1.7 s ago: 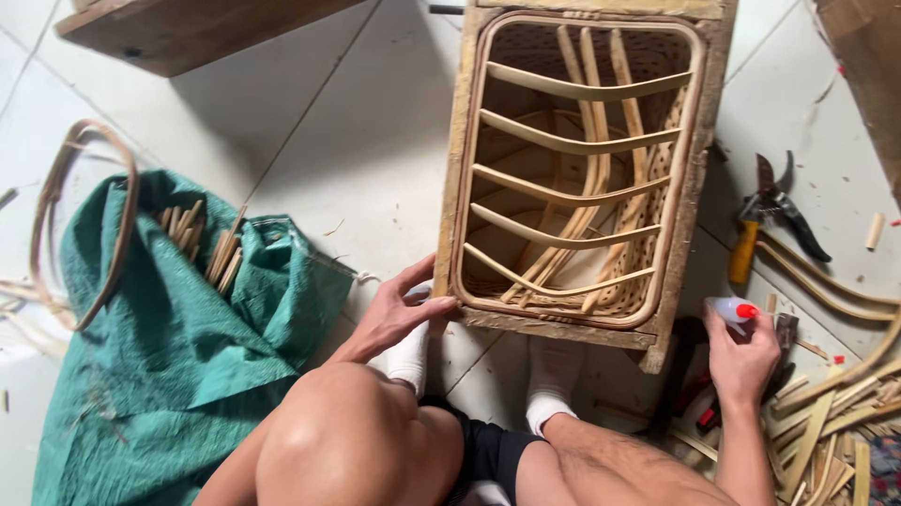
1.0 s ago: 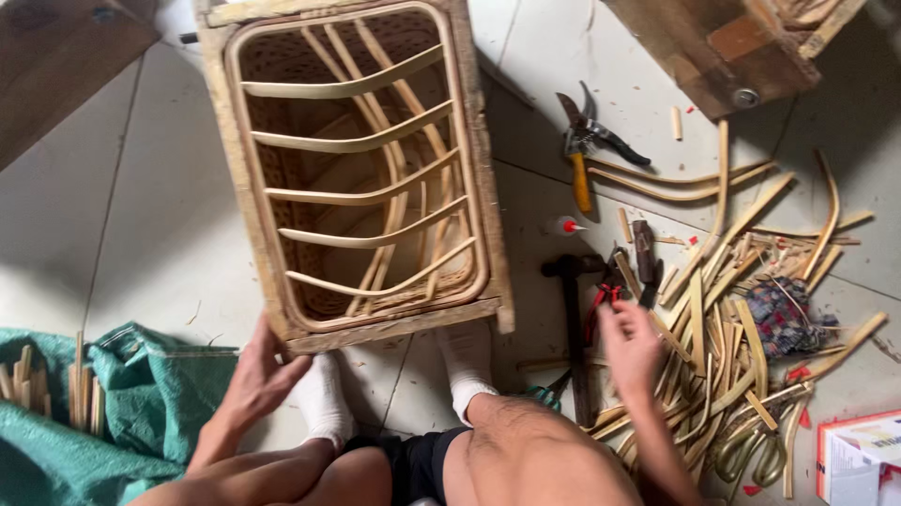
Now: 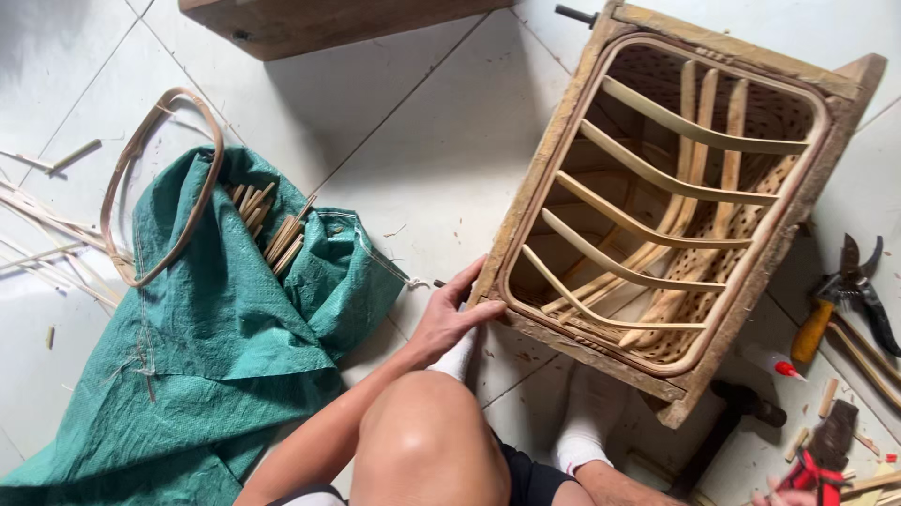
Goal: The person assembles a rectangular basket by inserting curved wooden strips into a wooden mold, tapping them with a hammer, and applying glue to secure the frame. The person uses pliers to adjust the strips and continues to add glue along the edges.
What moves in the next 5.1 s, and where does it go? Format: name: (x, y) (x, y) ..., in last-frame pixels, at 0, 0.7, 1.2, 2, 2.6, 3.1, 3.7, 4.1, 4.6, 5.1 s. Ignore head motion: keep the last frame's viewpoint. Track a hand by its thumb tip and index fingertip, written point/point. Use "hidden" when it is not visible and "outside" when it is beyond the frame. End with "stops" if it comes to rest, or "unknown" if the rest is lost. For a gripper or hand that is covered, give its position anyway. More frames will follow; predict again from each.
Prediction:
wooden mold with woven basket: (673, 208) (671, 179) (672, 180) (668, 182) (626, 209) (601, 192) (636, 203) (636, 225) (613, 173) (601, 186)
red-handled pliers: (814, 475) (560, 291) (549, 282) (623, 286) (746, 437) (638, 419) (648, 426) stops
left hand: (498, 308)/(488, 256) (527, 312)/(489, 243) (524, 312)/(486, 241) (481, 288)/(485, 251) (465, 269)/(472, 246) (478, 309)/(456, 250) (463, 266)/(470, 243) (484, 285)/(473, 245) (363, 196)/(363, 183) (442, 253)/(440, 273)
right hand: (742, 487)/(767, 452) (617, 329)/(619, 299) (617, 292)/(607, 284) (684, 332)/(669, 300) (715, 455)/(713, 467) (606, 462)/(621, 474) (633, 428)/(679, 398) (611, 417)/(654, 383) (574, 418)/(575, 365) (677, 390)/(686, 385)

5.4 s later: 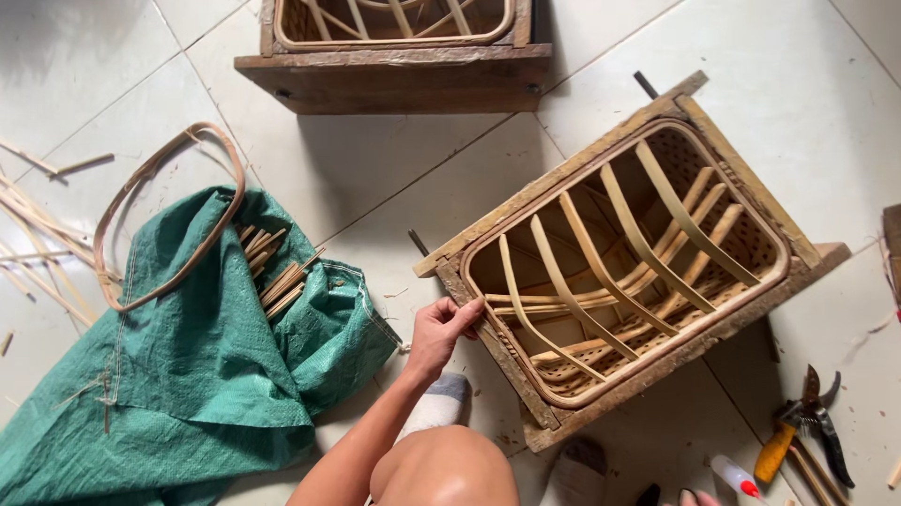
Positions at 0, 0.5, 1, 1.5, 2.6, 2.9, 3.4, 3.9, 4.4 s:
wooden mold with woven basket: (626, 263) (631, 256) (601, 260) (629, 253) (620, 257) (619, 258) (620, 277) (627, 279) (627, 279)
red-capped glue bottle: (734, 475) (728, 464) (751, 458) (644, 271) (388, 186) (425, 183) (776, 279) (761, 468) hidden
left hand: (475, 304)/(467, 322) (470, 301)/(463, 320) (464, 299)/(461, 317) (472, 293)/(470, 315) (471, 288)/(458, 315) (473, 290)/(461, 316) (466, 306)/(464, 327) (399, 242)/(389, 229) (292, 147)/(248, 149)
right hand: (689, 453)/(704, 452) (709, 434)/(737, 438) (731, 447)/(751, 454) (708, 318)/(706, 270) (514, 217)/(484, 195) (534, 207)/(505, 187) (739, 317)/(770, 294) (727, 464)/(752, 462) (672, 405)/(685, 402)

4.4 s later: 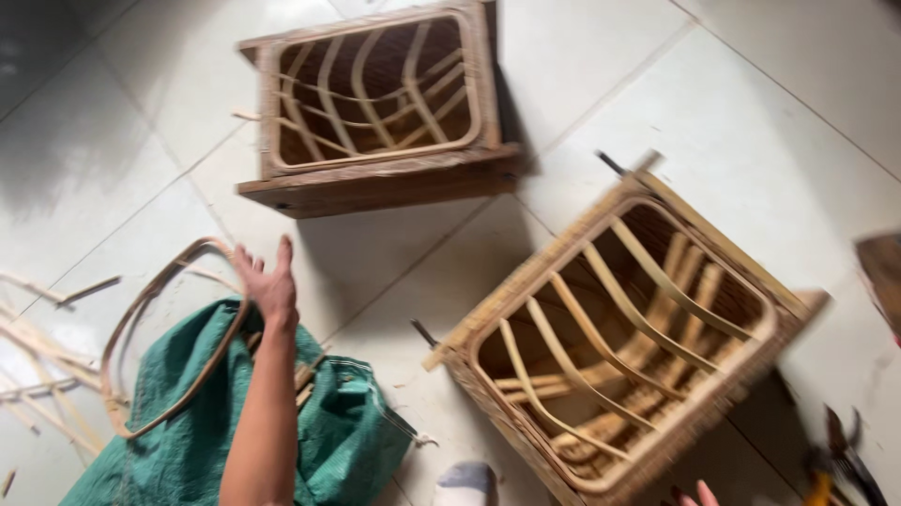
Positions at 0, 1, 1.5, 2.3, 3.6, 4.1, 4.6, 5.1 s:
wooden mold with woven basket: (624, 342) (624, 342) (566, 331) (449, 229) (398, 179) (354, 165) (314, 185) (314, 185)
wooden mold with woven basket: (377, 105) (416, 40) (416, 14) stops
wooden mold with woven basket: (884, 281) (884, 281) (884, 281) hidden outside (828, 315) (655, 350) (670, 363)
left hand: (283, 243)/(241, 248) (407, 66)/(357, 84) (370, 264)/(352, 239) (461, 356)/(432, 319) (384, 264)/(334, 240) (374, 246)/(339, 202) (543, 429)/(583, 339) (569, 459)/(571, 425)
right hand: (680, 447)/(692, 441) (663, 442)/(648, 453) (648, 437)/(625, 452) (613, 339)/(626, 300) outside (651, 315)/(666, 334) (626, 466)/(642, 470) outside

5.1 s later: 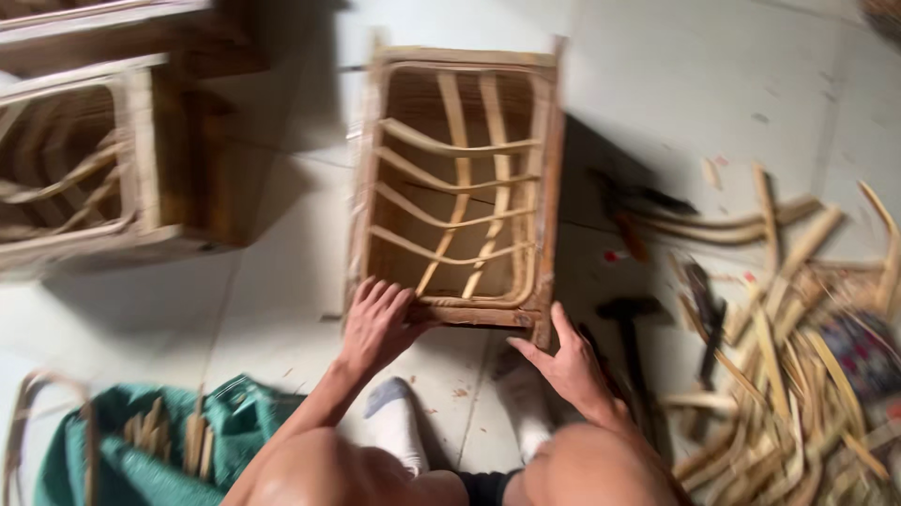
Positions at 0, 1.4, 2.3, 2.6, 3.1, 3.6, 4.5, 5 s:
wooden mold with woven basket: (453, 190) (422, 199) (411, 190) (405, 197) (416, 190) (423, 200) (436, 218) (432, 218)
dark hammer: (632, 344) (459, 343) (326, 236) (328, 269) (331, 250) (312, 164) (428, 65) (502, 63)
left hand: (432, 320)/(413, 295) (348, 331)/(337, 300) (359, 329)/(348, 305) (336, 330)/(345, 303) (359, 317)/(348, 295) (365, 307)/(352, 286) (365, 307)/(355, 279) (353, 309)/(329, 282)
right hand: (522, 345)/(555, 304) (497, 363)/(476, 327) (371, 251)/(353, 231) (375, 276)/(355, 253) (372, 250)/(355, 228) (344, 168)/(340, 147) (444, 79)/(448, 89) (515, 81)/(512, 78)

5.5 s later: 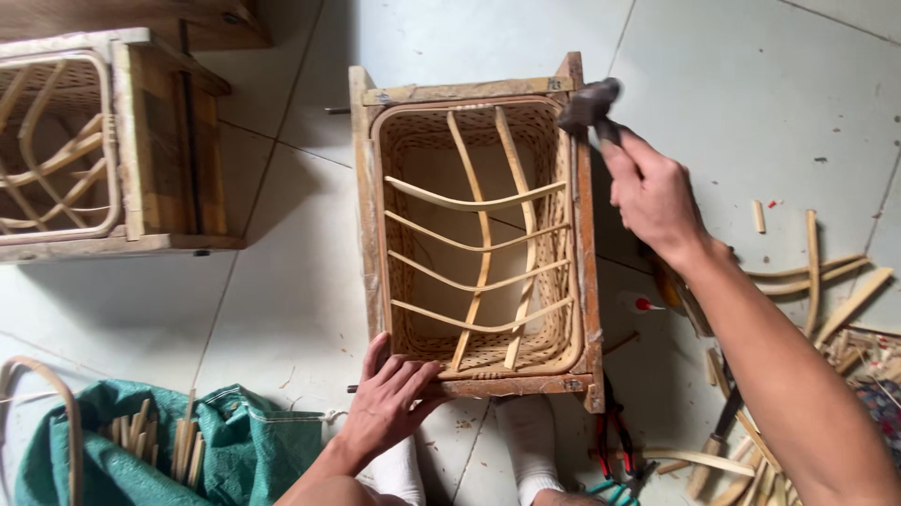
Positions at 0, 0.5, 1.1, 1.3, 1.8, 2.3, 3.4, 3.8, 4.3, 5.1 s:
wooden mold with woven basket: (479, 239) (487, 237) (479, 228) (472, 229) (512, 231) (501, 228) (496, 211) (496, 245) (505, 247) (489, 226)
dark hammer: (601, 122) (620, 273) (614, 375) (590, 424) (541, 425) (409, 443) (322, 295) (347, 131) (532, 88) (706, 407)
left hand: (443, 395)/(437, 360) (448, 392)/(434, 366) (440, 387)/(430, 358) (442, 390)/(430, 359) (411, 350)/(391, 314) (365, 349)/(385, 316) (400, 341)/(383, 314) (444, 391)/(422, 364) (477, 408)/(455, 370) (464, 393)/(441, 361)
right hand: (617, 150)/(608, 148) (643, 298)/(636, 286) (631, 388)/(624, 358) (608, 423)/(606, 381) (584, 434)/(572, 388) (511, 429)/(484, 384) (422, 286)/(402, 250) (419, 155)/(418, 143) (569, 114)/(563, 127) (686, 422)/(689, 397)

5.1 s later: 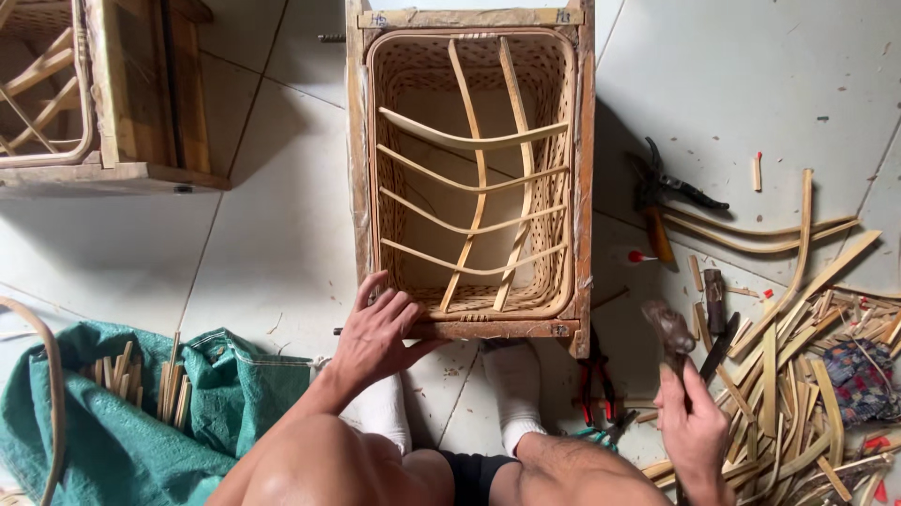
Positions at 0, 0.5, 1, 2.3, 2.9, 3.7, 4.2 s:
wooden mold with woven basket: (472, 176) (475, 181) (483, 180) (420, 136) (387, 180) (375, 191) (383, 188)
dark hammer: (673, 347) (662, 356) (660, 350) (660, 350) (685, 363) (476, 301) (574, 263)
left hand: (443, 341)/(421, 309) (386, 284)/(371, 251) (383, 285)/(370, 250) (493, 291)/(466, 226) (409, 340)/(413, 293) (385, 363)/(380, 321) (386, 362)/(385, 323)
right hand: (660, 374)/(665, 351) (652, 375)/(665, 359) (642, 360)/(666, 336) (605, 356)/(615, 333) (668, 365)/(683, 356) (492, 311)/(477, 275) (570, 287)/(570, 276)

